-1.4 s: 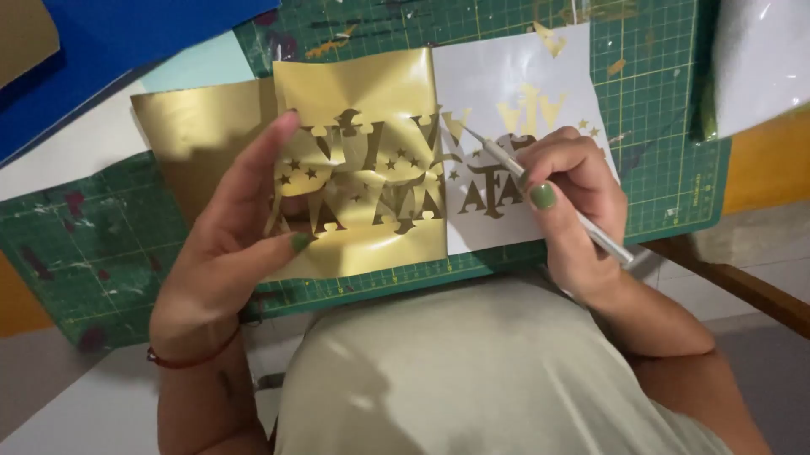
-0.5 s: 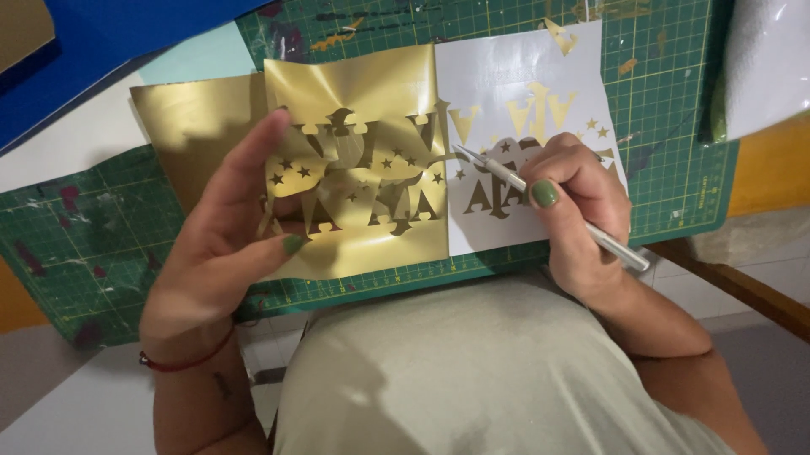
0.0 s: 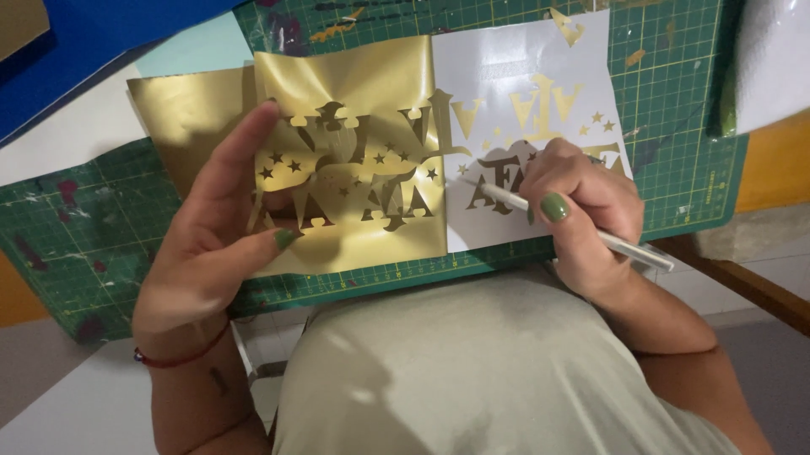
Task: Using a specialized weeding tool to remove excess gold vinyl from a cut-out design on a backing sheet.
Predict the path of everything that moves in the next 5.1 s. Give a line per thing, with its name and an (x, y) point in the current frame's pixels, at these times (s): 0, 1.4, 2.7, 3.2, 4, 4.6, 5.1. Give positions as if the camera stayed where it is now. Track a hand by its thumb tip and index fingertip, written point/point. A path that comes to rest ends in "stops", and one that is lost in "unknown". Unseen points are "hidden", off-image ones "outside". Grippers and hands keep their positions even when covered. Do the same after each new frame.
silver craft knife: (570, 224) (561, 226) (549, 228) (549, 226) (540, 226) stops
gold vinyl sheet with cut-outs: (351, 159) (363, 161) (343, 161) (341, 160) (339, 161) (329, 159) (326, 159)
left hand: (279, 232)/(264, 111) (306, 245)/(298, 118) (275, 237)/(258, 115) (271, 236)/(256, 116) (266, 239)/(251, 117) (251, 241)/(236, 114) (247, 236)/(236, 119)
right hand: (549, 196)/(538, 220) (546, 195)/(529, 226) (533, 201)/(521, 228) (531, 197)/(520, 224) (521, 198)/(510, 223) stops

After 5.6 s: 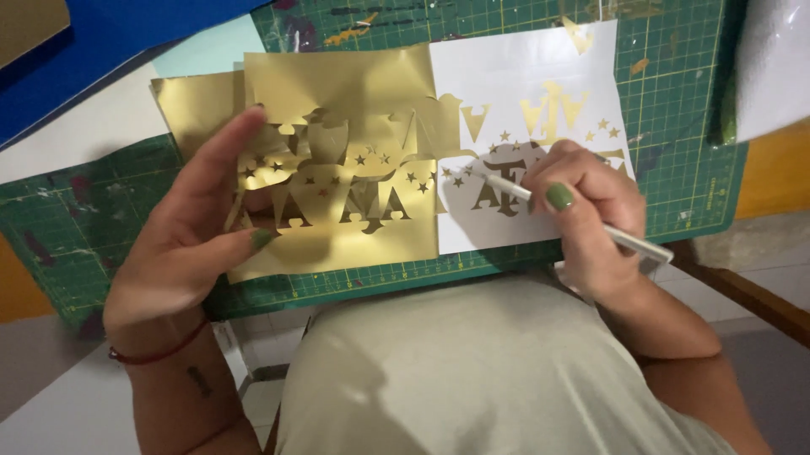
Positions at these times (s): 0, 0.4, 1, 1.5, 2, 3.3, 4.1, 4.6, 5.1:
silver craft knife: (571, 215) (559, 162) (554, 149) (549, 147) (545, 148) (561, 155) (551, 168) (549, 168) (537, 179)
left hand: (257, 232)/(250, 118) (262, 233)/(250, 121) (258, 242)/(249, 126) (257, 242)/(247, 126) (256, 242)/(244, 128) (247, 250)/(225, 126) (238, 246)/(223, 124) (240, 245)/(224, 124) (245, 244)/(227, 122)
right hand: (557, 188)/(540, 209) (554, 144)/(532, 149) (552, 114)/(529, 140) (540, 110)/(522, 139) (534, 112)/(520, 138) (556, 118)/(534, 148) (526, 131)/(510, 164) (520, 134)/(507, 161) (517, 160)/(500, 173)

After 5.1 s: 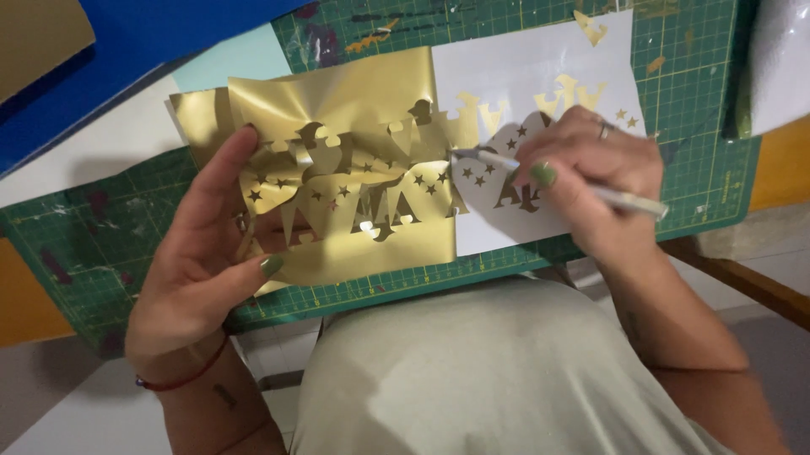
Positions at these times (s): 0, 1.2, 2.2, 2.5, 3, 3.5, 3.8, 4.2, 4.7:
silver craft knife: (561, 179) (521, 227) (526, 233) (526, 230) (536, 227) (535, 223) (537, 221) (535, 227) (537, 230)
gold vinyl sheet with cut-outs: (347, 171) (346, 172) (340, 172) (338, 173) (336, 173) (332, 173) (329, 176) stops
left hand: (271, 257)/(249, 134) (270, 259)/(250, 134) (264, 257)/(238, 136) (261, 257)/(237, 134) (254, 262)/(228, 135) (251, 260)/(224, 141) (248, 266)/(222, 148) (241, 272)/(215, 158) (248, 275)/(219, 156)
right hand: (541, 161)/(521, 174) (525, 211)/(508, 212) (533, 217)/(513, 217) (532, 209)/(511, 213) (533, 214)/(518, 210) (536, 218)/(516, 206) (535, 216)/(517, 206) (536, 225)/(514, 210) (527, 228)/(513, 219)

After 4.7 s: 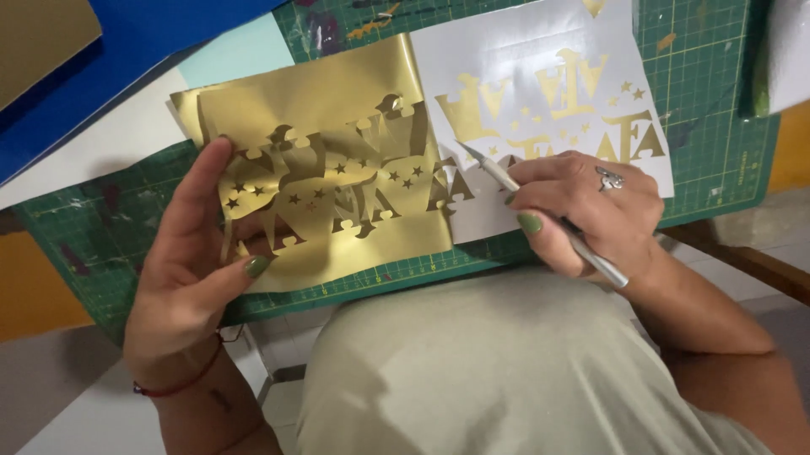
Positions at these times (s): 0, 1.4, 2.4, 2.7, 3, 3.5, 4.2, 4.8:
silver craft knife: (542, 211) (527, 209) (531, 206) (582, 218) (573, 220) (564, 217) (560, 215) (551, 215)
gold vinyl sheet with cut-outs: (328, 163) (333, 171) (320, 172) (317, 168) (312, 166) (302, 168) (284, 168) (284, 170)
left hand: (255, 261)/(223, 144) (276, 279)/(235, 160) (243, 272)/(204, 155) (242, 271)/(204, 155) (238, 269)/(199, 152) (225, 264)/(176, 156) (194, 260)/(149, 153) (202, 261)/(156, 152)
right hand: (531, 208)/(517, 201) (521, 191)/(501, 201) (523, 187)/(507, 198) (571, 190)/(537, 213) (548, 191)/(530, 224) (526, 183)/(519, 222) (524, 183)/(515, 218) (519, 193)/(507, 217)

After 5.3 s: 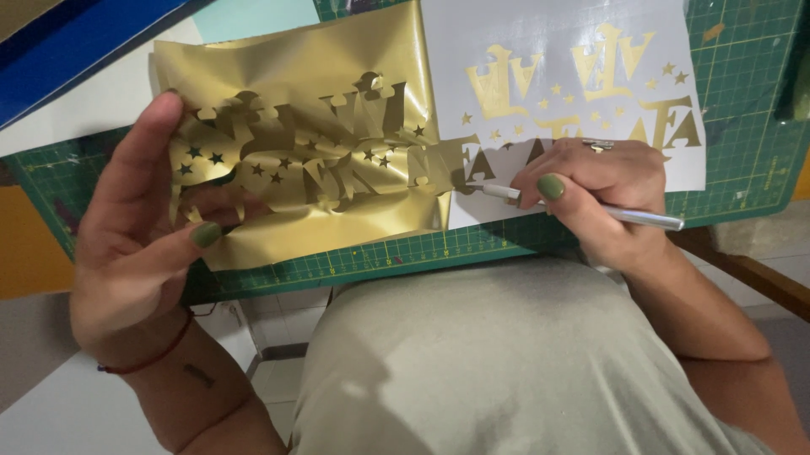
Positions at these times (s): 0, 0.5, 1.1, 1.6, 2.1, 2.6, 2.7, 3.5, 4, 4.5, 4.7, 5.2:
silver craft knife: (575, 206) (593, 195) (577, 185) (538, 195) (531, 194) (533, 192) (534, 192) (535, 187) (529, 204) stops
gold vinyl sheet with cut-outs: (304, 139) (306, 141) (312, 144) (328, 149) (331, 159) (344, 160) (343, 160) (315, 152) stops
left hand: (208, 227)/(167, 107) (213, 229)/(166, 109) (225, 240)/(185, 113) (250, 264)/(209, 128) (260, 282)/(217, 132) (273, 281)/(235, 133) (272, 282)/(233, 131) (220, 255)/(176, 120) (222, 253)/(182, 120) (223, 260)/(184, 125) (231, 265)/(185, 125) (222, 266)/(174, 131)
right hand: (545, 177)/(522, 201) (571, 162)/(548, 192) (568, 174)/(544, 175) (522, 190)/(505, 184) (523, 185)/(504, 182) (528, 175)/(507, 173) (530, 174)/(508, 173) (529, 171)/(510, 169) (527, 198)/(503, 193) (532, 187)/(503, 186) stops

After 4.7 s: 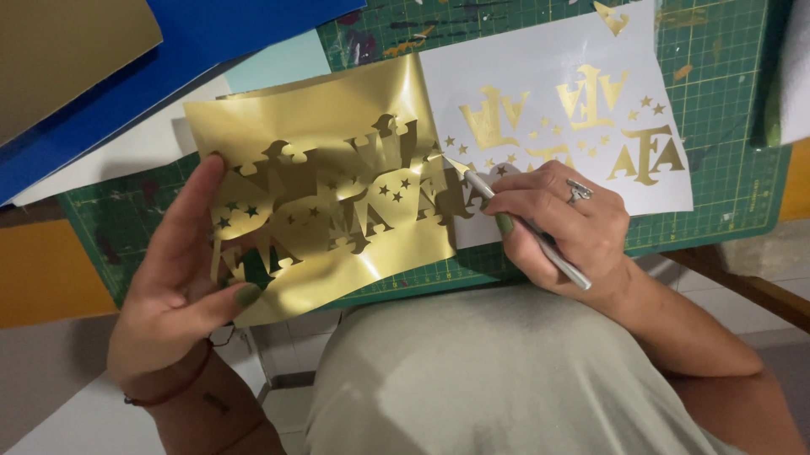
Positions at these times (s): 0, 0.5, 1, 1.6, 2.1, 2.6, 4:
silver craft knife: (516, 222) (517, 221) (516, 220) (517, 219) (580, 226) (565, 221) (571, 221)
gold vinyl sheet with cut-outs: (325, 186) (321, 187) (314, 184) (310, 185) (310, 184) (309, 184) (303, 181)
left hand: (246, 285)/(212, 163) (238, 286)/(202, 168) (237, 286)/(197, 164) (236, 286)/(194, 168) (234, 288)/(191, 171) (232, 286)/(192, 172) (217, 283)/(178, 170)
right hand: (523, 206)/(493, 208) (521, 206)/(494, 207) (522, 204)/(493, 206) (524, 204)/(494, 205) (559, 193)/(541, 224) (537, 192)/(523, 220) (546, 187)/(524, 221)

